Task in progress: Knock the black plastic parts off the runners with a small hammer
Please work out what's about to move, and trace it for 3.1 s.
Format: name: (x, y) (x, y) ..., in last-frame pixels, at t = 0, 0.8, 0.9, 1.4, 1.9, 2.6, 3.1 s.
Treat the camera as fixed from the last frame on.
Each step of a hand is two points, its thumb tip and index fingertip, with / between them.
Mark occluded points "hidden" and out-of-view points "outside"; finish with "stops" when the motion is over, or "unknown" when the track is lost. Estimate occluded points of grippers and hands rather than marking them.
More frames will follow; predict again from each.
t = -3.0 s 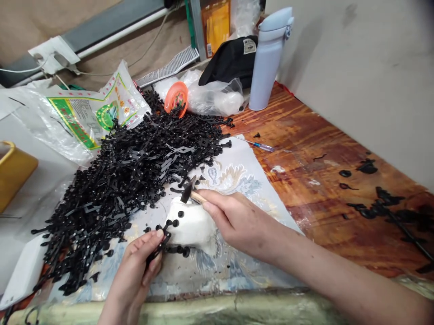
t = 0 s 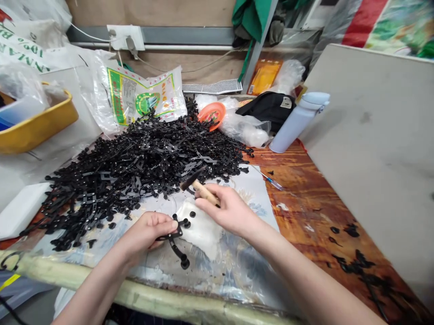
small hammer with wooden handle: (200, 187) (235, 250) (235, 252) (211, 223) (208, 222) (208, 207) (212, 198)
black plastic scissor linkage: (174, 239) (182, 241) (182, 240) (175, 217) (182, 213) (181, 215) (178, 216)
left hand: (182, 222)/(172, 236) (176, 268)/(187, 233) (192, 249)/(190, 240) (188, 215)/(184, 236) (192, 212)/(187, 231) (193, 214)/(188, 235) (191, 215)/(185, 235)
right hand: (196, 200)/(199, 204) (194, 219)/(199, 211) (193, 220)/(198, 213) (228, 242)/(215, 228) (236, 251)/(216, 227) (227, 223)/(213, 209) (217, 214)/(203, 200)

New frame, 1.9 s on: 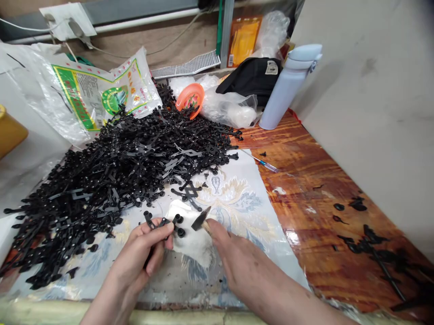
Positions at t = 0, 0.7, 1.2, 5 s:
small hammer with wooden handle: (203, 221) (195, 210) (180, 202) (284, 240)
right hand: (229, 256)/(206, 231) (210, 233)/(194, 216) (198, 224)/(182, 209) unknown

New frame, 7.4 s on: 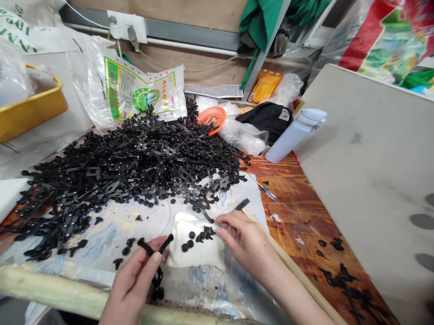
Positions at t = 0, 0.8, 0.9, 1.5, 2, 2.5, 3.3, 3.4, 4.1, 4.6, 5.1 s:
black plastic scissor linkage: (157, 268) (139, 272) (146, 269) (156, 287) (158, 290) (159, 292) (159, 288) (159, 287) (162, 286) (159, 290) (160, 293)
handful of small black plastic pegs: (199, 237) (188, 238) (188, 239) (191, 239) (191, 238) (191, 238) (190, 237) (191, 238) (193, 237) stops
left hand: (164, 252)/(165, 239) (149, 249)/(154, 252) (152, 248)/(154, 258) (169, 256)/(165, 275) (170, 258)/(166, 278) (171, 260)/(169, 275) (170, 259)/(167, 278) (170, 259)/(168, 277) (174, 259)/(171, 278) stops
right hand: (220, 231)/(215, 226) (201, 238)/(196, 242) (197, 245)/(194, 251) (209, 239)/(201, 240) (203, 236)/(195, 237) (214, 249)/(205, 254) (199, 257)/(190, 262) (202, 267)/(191, 267) (206, 226)/(199, 230) (212, 239)/(206, 241) (205, 225)/(201, 226)

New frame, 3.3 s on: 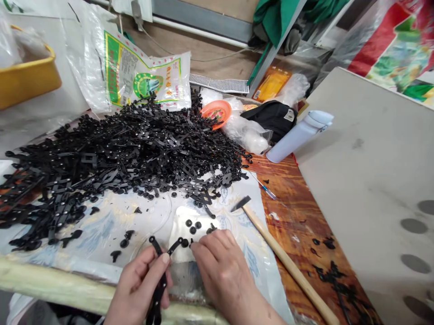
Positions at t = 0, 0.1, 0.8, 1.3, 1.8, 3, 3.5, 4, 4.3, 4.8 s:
small hammer with wooden handle: (281, 253) (281, 253) (281, 253) (281, 253) (281, 253) (281, 253) (281, 253) (246, 214) stops
black plastic scissor linkage: (160, 283) (159, 282) (163, 281) (160, 285) (161, 287) (166, 299) (185, 307) (180, 296) (180, 297) (183, 298)
left hand: (171, 254)/(168, 273) (171, 254)/(168, 271) (176, 253)/(172, 272) (174, 254)/(171, 269) (175, 256)/(172, 269) (179, 257)/(178, 259) (201, 270)/(194, 281) (195, 262)/(182, 283) (194, 260)/(187, 290) (198, 261)/(190, 289)
right hand: (202, 252)/(192, 257) (204, 262)/(192, 261) (209, 221)/(201, 225) (214, 234)/(207, 236) (206, 220)/(202, 221) (197, 236)/(193, 234) (228, 250)/(224, 248) (251, 222)/(250, 219) (254, 222)/(250, 224) (254, 221)/(250, 223)

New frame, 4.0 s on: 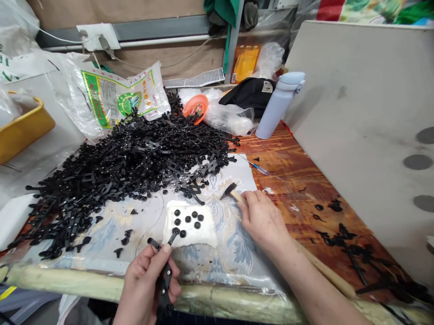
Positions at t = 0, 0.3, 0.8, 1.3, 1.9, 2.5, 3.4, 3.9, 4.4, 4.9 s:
small hammer with wooden handle: (237, 197) (237, 195) (236, 193) (226, 198) (224, 203) (224, 204) (210, 219) (192, 231) (205, 220) (238, 208)
black plastic scissor linkage: (165, 274) (165, 275) (168, 276) (167, 275) (167, 272) (170, 274) (167, 278) (166, 280) (167, 278) (158, 264)
left hand: (176, 244)/(169, 264) (176, 243)/(174, 270) (180, 244)/(177, 269) (179, 243)/(175, 267) (179, 239)/(176, 263) (182, 240)/(176, 260) (177, 241)/(172, 265) (177, 239)/(169, 262) (178, 239)/(172, 263) (171, 243)/(163, 264)
right hand: (242, 203)/(241, 201) (243, 202)/(242, 205) (242, 201)/(241, 204) (238, 212)/(226, 201) (237, 216)/(225, 205) (236, 218)/(225, 204) (213, 243)/(196, 228) (208, 243)/(194, 239) (209, 242)/(195, 234) (248, 220)/(240, 213)

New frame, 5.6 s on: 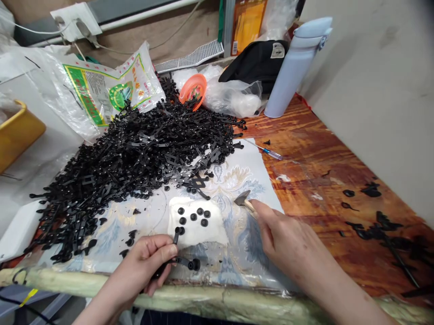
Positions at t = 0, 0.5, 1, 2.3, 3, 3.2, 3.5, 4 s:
small hammer with wooden handle: (245, 201) (237, 203) (189, 223) (203, 237) (214, 241) (215, 241) (234, 204) (250, 202)
black plastic scissor linkage: (171, 259) (173, 255) (170, 257) (162, 227) (174, 268) (186, 286) (191, 262) (198, 250)
left hand: (181, 244)/(166, 267) (180, 246)/(161, 263) (175, 247)/(161, 263) (154, 213)/(153, 206) (197, 266)/(178, 316) (194, 259)/(188, 298) (196, 241)/(190, 269) (200, 226)/(195, 250)
right hand: (262, 217)/(251, 209) (251, 227)/(235, 217) (208, 243)/(193, 236) (182, 254)/(185, 236) (180, 277)/(192, 267) (190, 265)/(199, 266) (233, 223)/(240, 233) (261, 219)/(254, 221)

